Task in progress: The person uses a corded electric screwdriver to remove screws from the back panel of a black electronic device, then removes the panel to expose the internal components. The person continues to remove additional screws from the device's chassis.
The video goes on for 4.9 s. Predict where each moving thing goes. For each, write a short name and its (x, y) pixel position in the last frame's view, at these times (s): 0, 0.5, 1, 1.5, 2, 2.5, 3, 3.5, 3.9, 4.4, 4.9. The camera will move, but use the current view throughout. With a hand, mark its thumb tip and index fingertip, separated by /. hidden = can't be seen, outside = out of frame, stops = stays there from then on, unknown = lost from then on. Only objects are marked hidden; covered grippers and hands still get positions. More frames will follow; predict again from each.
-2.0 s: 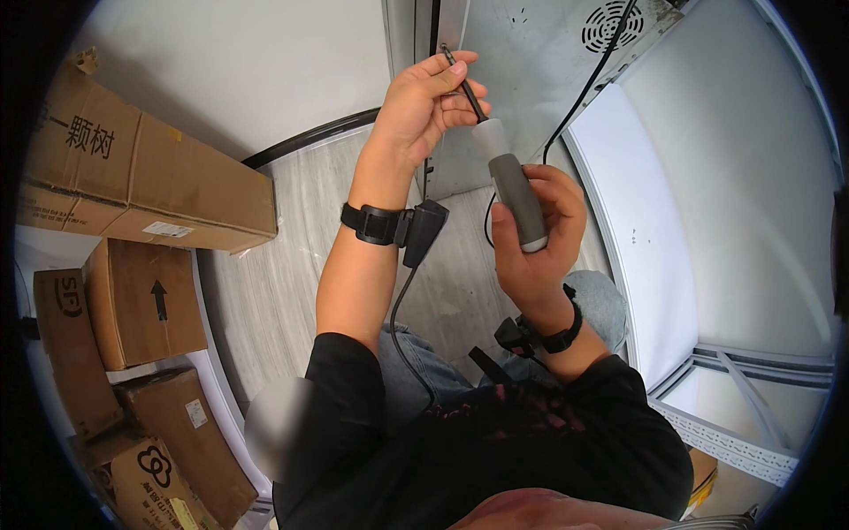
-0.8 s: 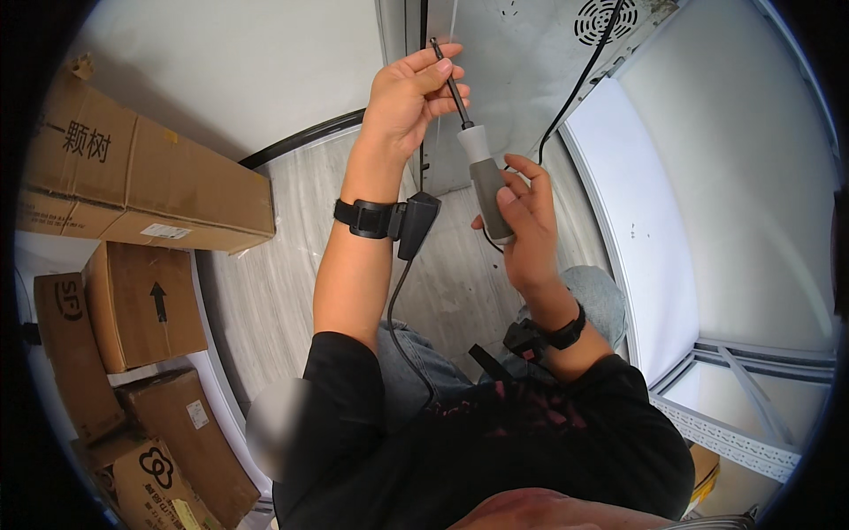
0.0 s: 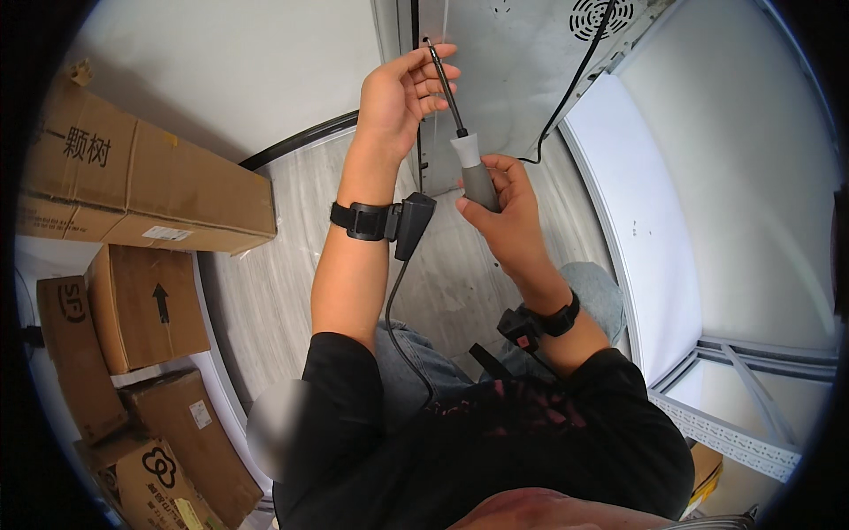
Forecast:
gray-handled screwdriver: (467, 151) (594, 161) (650, 253) (647, 288) (647, 261) (635, 170) (651, 136) (627, 143) (631, 144) stops
small metal screw: (426, 40) (525, 71) (626, 204) (624, 227) (622, 227) hidden hidden hidden hidden hidden hidden
left hand: (421, 48)/(451, 51) (509, 63)/(524, 69) (625, 200)/(625, 204) (621, 228)/(622, 226) (618, 230)/(620, 222) (609, 120)/(613, 127) (606, 84)/(617, 92) (606, 84)/(612, 90) (611, 84)/(615, 88) (608, 82)/(612, 85) (621, 92)/(621, 105)
right hand: (459, 202)/(479, 161) (613, 210)/(606, 169) (660, 277)/(656, 259) (649, 308)/(650, 296) (650, 282)/(648, 269) (647, 195)/(637, 179) (683, 168)/(671, 145) (648, 172)/(636, 161) (654, 175)/(638, 163) (659, 171)/(642, 160) (639, 173)/(658, 155)

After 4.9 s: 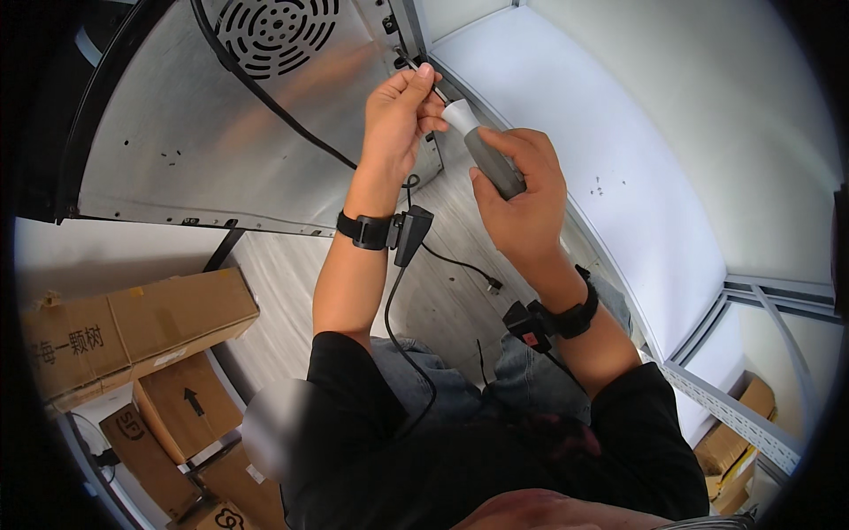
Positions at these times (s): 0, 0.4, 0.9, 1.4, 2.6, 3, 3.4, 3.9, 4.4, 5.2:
gray-handled screwdriver: (463, 121) (459, 126) (460, 126) (466, 126) (455, 137) (451, 135) (455, 139) (460, 141) (473, 146) (623, 212)
small metal screw: (398, 50) (397, 52) (399, 52) (399, 53) (395, 54) (395, 54) (395, 53) (394, 55) (396, 61) (564, 165)
left hand: (424, 66)/(439, 79) (419, 69)/(434, 81) (455, 90)/(452, 100) (466, 105)/(462, 101) (448, 111)/(456, 97) (460, 113)/(455, 98) (439, 93)/(437, 74) (387, 67)/(416, 59) (391, 65)/(411, 61) (566, 167)/(566, 167)
right hand: (482, 168)/(496, 130) (490, 158)/(481, 138) (473, 174)/(491, 134) (476, 168)/(493, 126) (474, 162)/(464, 150) (456, 177)/(461, 157) (472, 167)/(463, 152) (480, 168)/(469, 155) (501, 169)/(485, 160) (636, 226)/(625, 219)

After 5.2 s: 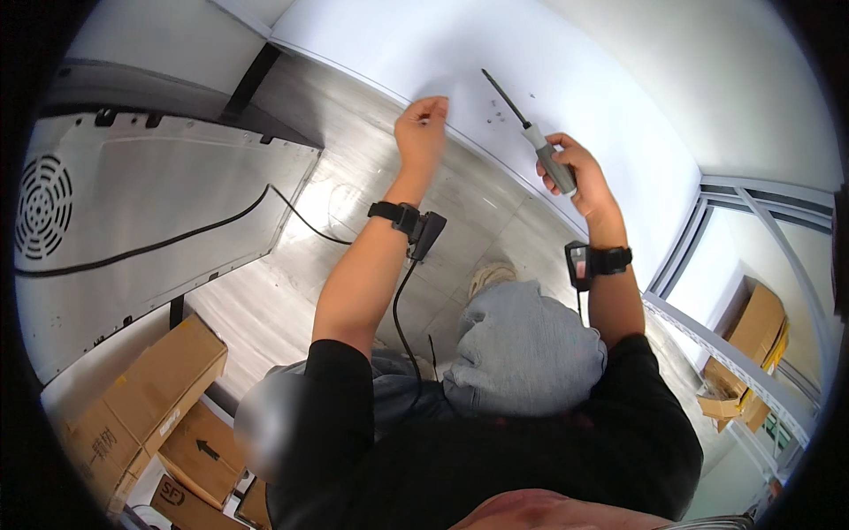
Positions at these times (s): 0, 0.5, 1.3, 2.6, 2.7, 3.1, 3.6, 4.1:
gray-handled screwdriver: (535, 136) (555, 149) (283, 119) (281, 150) (279, 149) (279, 149) (281, 139) (281, 152)
small metal screw: (446, 99) (484, 120) hidden hidden hidden hidden hidden hidden
left hand: (442, 103)/(445, 101) (481, 124)/(480, 121) (253, 149)/(262, 129) (220, 113)/(228, 101) (218, 113)/(228, 99) (217, 115)/(227, 99) (225, 106)/(231, 102) (223, 106)/(229, 102)
right hand: (556, 152)/(542, 144) (573, 166)/(559, 156) (319, 124)/(298, 112) (307, 170)/(300, 159) (307, 168)/(297, 158) (313, 160)/(296, 160) (298, 178)/(312, 137) (301, 181)/(307, 158)

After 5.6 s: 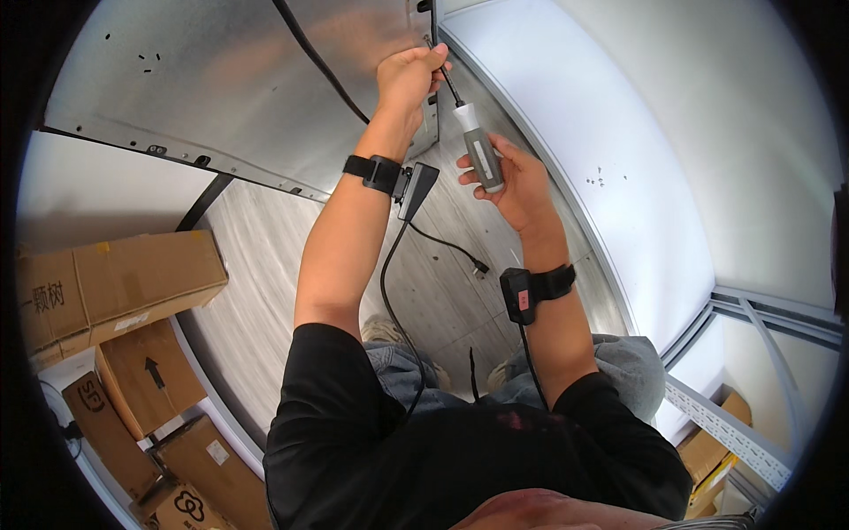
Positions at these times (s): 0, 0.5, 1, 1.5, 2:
right hand: (491, 148)/(472, 137) (489, 152)/(476, 135) (479, 149)/(472, 134) (466, 161)/(475, 135) (471, 152)/(475, 132)

